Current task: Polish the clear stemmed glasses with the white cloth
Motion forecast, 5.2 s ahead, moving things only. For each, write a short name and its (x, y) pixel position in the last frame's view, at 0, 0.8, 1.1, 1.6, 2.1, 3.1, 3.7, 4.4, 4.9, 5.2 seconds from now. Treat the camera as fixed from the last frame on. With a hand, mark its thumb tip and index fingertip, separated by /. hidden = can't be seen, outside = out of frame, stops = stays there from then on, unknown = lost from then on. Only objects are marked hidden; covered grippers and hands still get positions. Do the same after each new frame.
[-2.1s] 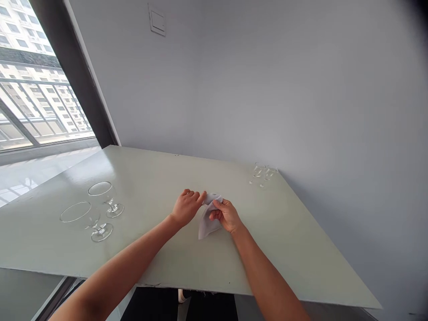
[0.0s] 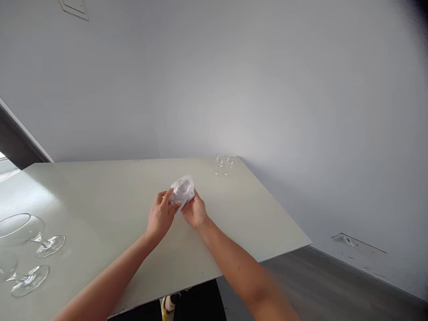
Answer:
white cloth: (183, 190) (177, 207) (161, 206) (171, 209) (170, 212) (172, 224) (167, 222) (166, 222) (159, 225) (159, 224)
clear stemmed glass: (177, 194) (156, 192) (149, 197) (150, 195) (141, 192) (158, 192) (209, 168) stops
left hand: (175, 201)/(174, 190) (163, 191)/(163, 188) (156, 193)/(161, 198) (155, 192)/(158, 192) (145, 189)/(145, 190) (168, 201)/(154, 186) (179, 211)/(181, 204) (177, 208)/(178, 203) (144, 200)/(143, 195) (97, 219)/(81, 219)
right hand: (192, 187)/(183, 188) (182, 194)/(181, 199) (164, 216)/(159, 206) (171, 202)/(172, 200) (166, 207)/(171, 207) (170, 197)/(172, 198) (206, 173)/(206, 176) (208, 176)/(210, 173) (163, 234)/(155, 225) (165, 234)/(161, 223)

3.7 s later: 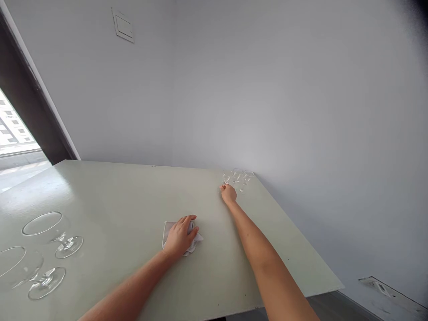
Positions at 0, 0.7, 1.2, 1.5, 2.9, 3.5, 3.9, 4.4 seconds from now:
white cloth: (183, 237) (182, 237) (177, 241) (176, 239) (201, 227) (215, 220) (188, 223) (181, 239)
clear stemmed glass: (52, 233) (52, 233) (52, 233) (52, 233) hidden (168, 206) (178, 215) (179, 220)
left hand: (195, 227)/(197, 219) (195, 224)/(195, 218) (164, 212)/(163, 206) (120, 227)/(105, 224) unknown
right hand: (222, 188)/(221, 190) (225, 191)/(226, 187) (180, 252)/(174, 241) (182, 251)/(178, 238) (210, 210)/(209, 216) (233, 204)/(223, 203) (199, 216)/(190, 211) (189, 236)/(176, 228)

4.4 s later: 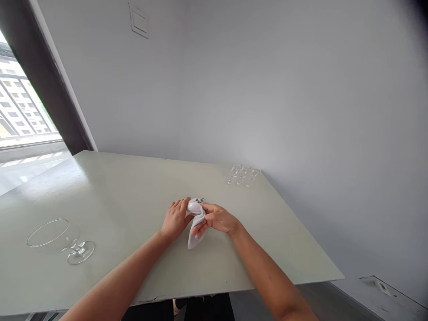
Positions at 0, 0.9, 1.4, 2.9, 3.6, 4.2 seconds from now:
white cloth: (196, 221) (208, 222) (211, 218) (203, 203) (200, 221) (199, 218)
clear stemmed glass: (192, 207) (200, 213) (202, 208) (195, 209) (199, 202) (183, 201)
left hand: (192, 212)/(192, 201) (200, 221)/(199, 212) (198, 214)/(196, 208) (189, 221)/(190, 222) (196, 207)/(197, 201) (189, 201)/(186, 196)
right hand: (204, 219)/(191, 212) (207, 220)/(204, 222) (212, 210)/(207, 213) (204, 211)/(196, 208) (201, 209)/(198, 214) (205, 205)/(202, 211)

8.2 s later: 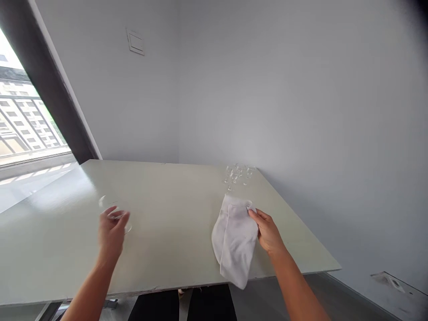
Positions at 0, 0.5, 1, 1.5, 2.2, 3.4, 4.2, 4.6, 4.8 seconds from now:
white cloth: (235, 239) (200, 209) (196, 214) (196, 211) (198, 219) hidden (205, 205) (192, 208) (191, 208)
clear stemmed glass: hidden (192, 195) (194, 202) (195, 203) (194, 211) (193, 208) (202, 206) (195, 198) (197, 197)
right hand: (250, 211)/(243, 211) (216, 189)/(208, 187) (191, 210)/(188, 207) (196, 209)/(193, 210) (199, 218)/(196, 219) unknown

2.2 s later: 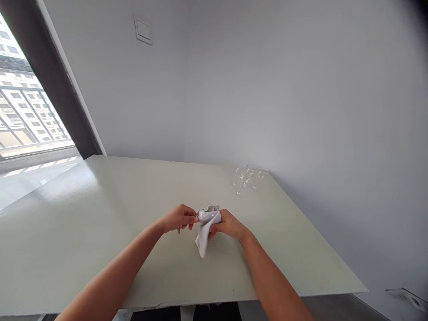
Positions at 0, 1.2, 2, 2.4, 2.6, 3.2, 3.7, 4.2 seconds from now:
white cloth: (207, 227) hidden (213, 210) (200, 213) (199, 214) (198, 234) (204, 206) (201, 224)
clear stemmed glass: (202, 217) (203, 214) (211, 211) (203, 201) (206, 201) (194, 203) (181, 198) (187, 198)
left hand: (198, 218)/(195, 224) (198, 216)/(196, 221) (204, 217)/(203, 214) (196, 210)/(197, 207) (195, 213)/(200, 205) (197, 207)/(198, 197) (185, 196)/(185, 196) (186, 197)/(190, 194)

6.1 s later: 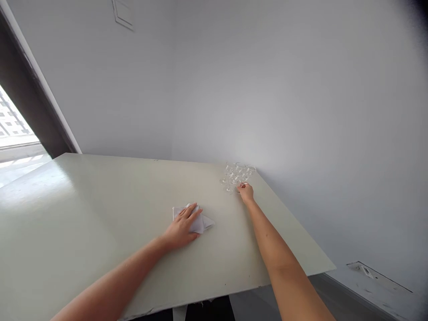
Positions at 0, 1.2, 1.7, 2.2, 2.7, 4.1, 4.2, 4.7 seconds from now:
white cloth: (193, 220) (208, 231) (211, 226) (218, 228) (211, 221) (202, 263) (198, 264) (196, 188)
left hand: (194, 234)/(202, 211) (190, 214)/(188, 215) (192, 229)/(194, 233) (194, 215)/(196, 219) (188, 204)/(186, 207) (169, 259)/(171, 260) (169, 246)/(170, 249) (147, 231)/(152, 223)
right hand: (239, 187)/(240, 185) (239, 220)/(238, 217) (230, 221)/(224, 221) (237, 204)/(234, 206) (243, 207)/(240, 207) (228, 269)/(221, 271) (219, 273)/(207, 269) (190, 195)/(187, 189)

